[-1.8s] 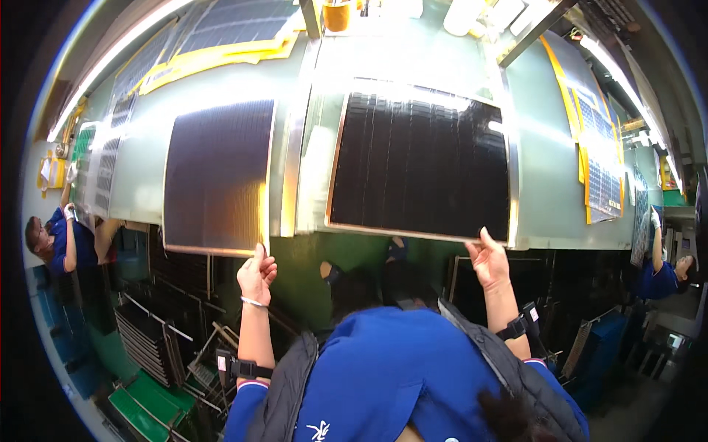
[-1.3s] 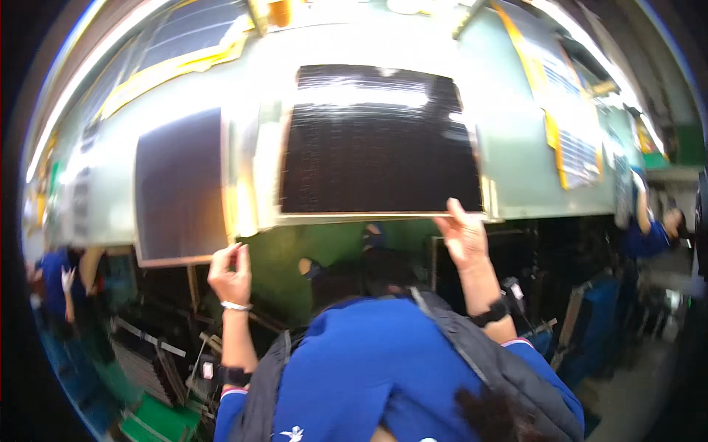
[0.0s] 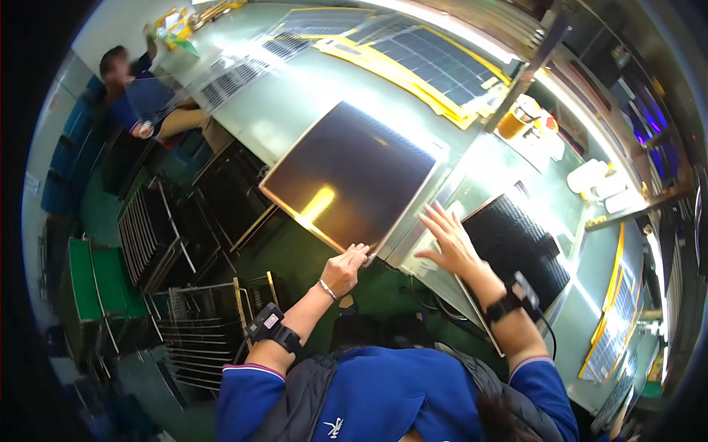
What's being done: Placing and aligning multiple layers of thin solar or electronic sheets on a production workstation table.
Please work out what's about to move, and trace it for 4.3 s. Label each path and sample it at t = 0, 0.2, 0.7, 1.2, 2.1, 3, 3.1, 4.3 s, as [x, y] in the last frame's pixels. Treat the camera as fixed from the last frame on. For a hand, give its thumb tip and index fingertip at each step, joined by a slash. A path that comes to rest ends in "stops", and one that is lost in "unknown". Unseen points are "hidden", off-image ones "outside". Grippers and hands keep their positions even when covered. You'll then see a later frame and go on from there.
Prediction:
dark copper-edged panel: [351, 180] [352, 179] [355, 157] stops
clear plastic film: [351, 180] [352, 178] [354, 135] [439, 228] [491, 262] [503, 269] stops
left hand: [360, 256]/[363, 253] [348, 239]/[349, 239] [384, 220]/[387, 199] [348, 201]/[373, 211] [459, 204]/[456, 201] [448, 270]/[459, 252] [446, 272]/[459, 257] [431, 287]/[454, 256]
right hand: [418, 260]/[422, 221] [404, 230]/[391, 206] [389, 92]/[378, 85] [440, 293]/[438, 282] [513, 323]/[515, 321] [545, 314]/[550, 308] [545, 315]/[550, 309] [552, 317]/[558, 305]

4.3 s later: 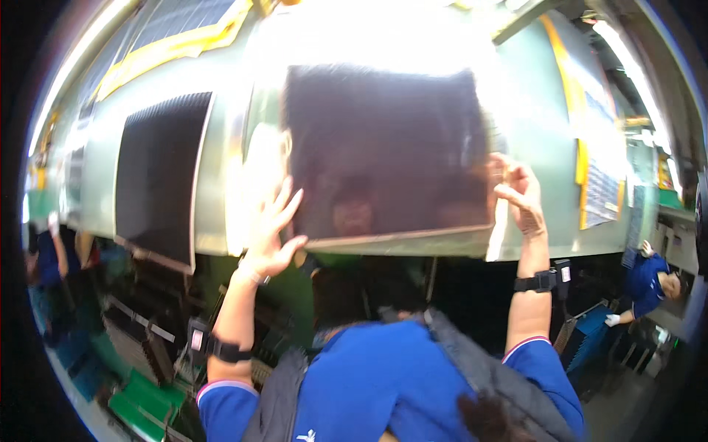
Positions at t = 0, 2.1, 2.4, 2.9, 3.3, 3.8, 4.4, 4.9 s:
left hand: [304, 242]/[302, 191] [310, 82]/[299, 64] [294, 76]/[283, 59] [297, 79]/[287, 61] [301, 90]/[285, 57] [310, 87]/[296, 61] [303, 73]/[295, 61] [313, 63]/[313, 67]
right hand: [501, 190]/[505, 167] [459, 92]/[481, 72] [482, 227]/[496, 171] [437, 215]/[430, 179] [408, 86]/[415, 56] [366, 69]/[371, 47] [364, 68]/[368, 50] [367, 69]/[373, 57]

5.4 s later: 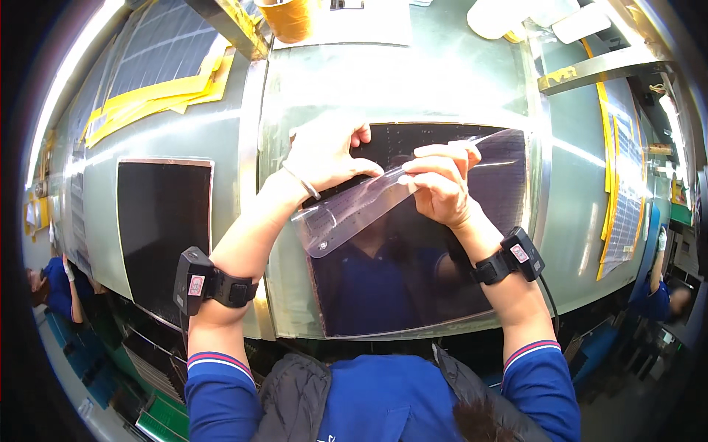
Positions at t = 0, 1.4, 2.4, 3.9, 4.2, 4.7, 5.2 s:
dark copper-edged panel: [163, 230] [163, 230] [163, 230] [105, 292] [191, 299] [214, 285] [211, 299]
clear plastic film: hidden hidden hidden [104, 358] [185, 342] [206, 332] [205, 350]
left hand: [377, 172]/[363, 139] [330, 175]/[307, 135] [311, 281]/[310, 289] [143, 410]/[136, 406] [242, 385]/[233, 384] [260, 374]/[272, 371] [259, 384]/[268, 372]
right hand: [401, 177]/[412, 177] [460, 148]/[469, 123] [423, 328]/[438, 294] [384, 288]/[392, 262] [263, 400]/[243, 397] [289, 364]/[266, 347] [291, 375]/[287, 375]

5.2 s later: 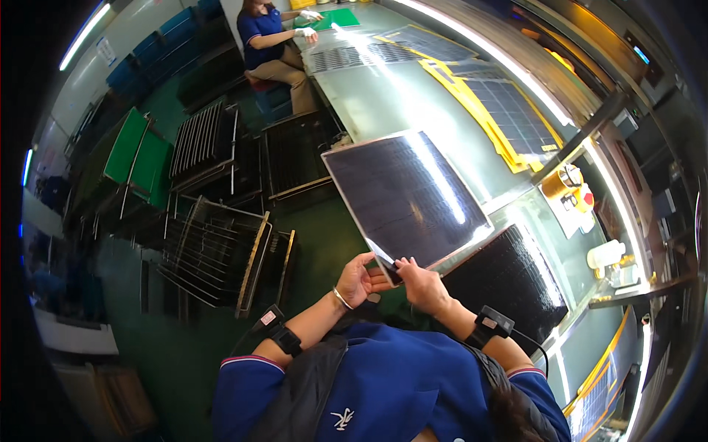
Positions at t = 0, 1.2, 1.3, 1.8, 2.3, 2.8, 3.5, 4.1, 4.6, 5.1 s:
dark copper-edged panel: [406, 199] [177, 190] [182, 199] [200, 210] [201, 209] [203, 208] [215, 210] hidden hidden hidden
clear plastic film: [406, 199] [444, 176] [443, 177] [452, 186] [454, 188] [456, 188] [453, 186] [447, 198] [519, 278] [505, 297]
left hand: [371, 251]/[386, 256] [171, 203]/[169, 197] [176, 204]/[174, 199] [191, 213]/[191, 209] [190, 203]/[189, 202] [188, 206]/[186, 205] [197, 198]/[197, 199] [361, 209]/[364, 169] [480, 231]/[486, 230] [443, 276]/[467, 268]
right hand: [405, 273]/[403, 270] [523, 202]/[520, 206] [523, 204]/[519, 208] [531, 210]/[528, 215] [536, 216]/[534, 221] [535, 217]/[532, 223] [530, 213]/[527, 218] [515, 241]/[511, 242] [569, 337]/[575, 344] [530, 356]/[535, 353]

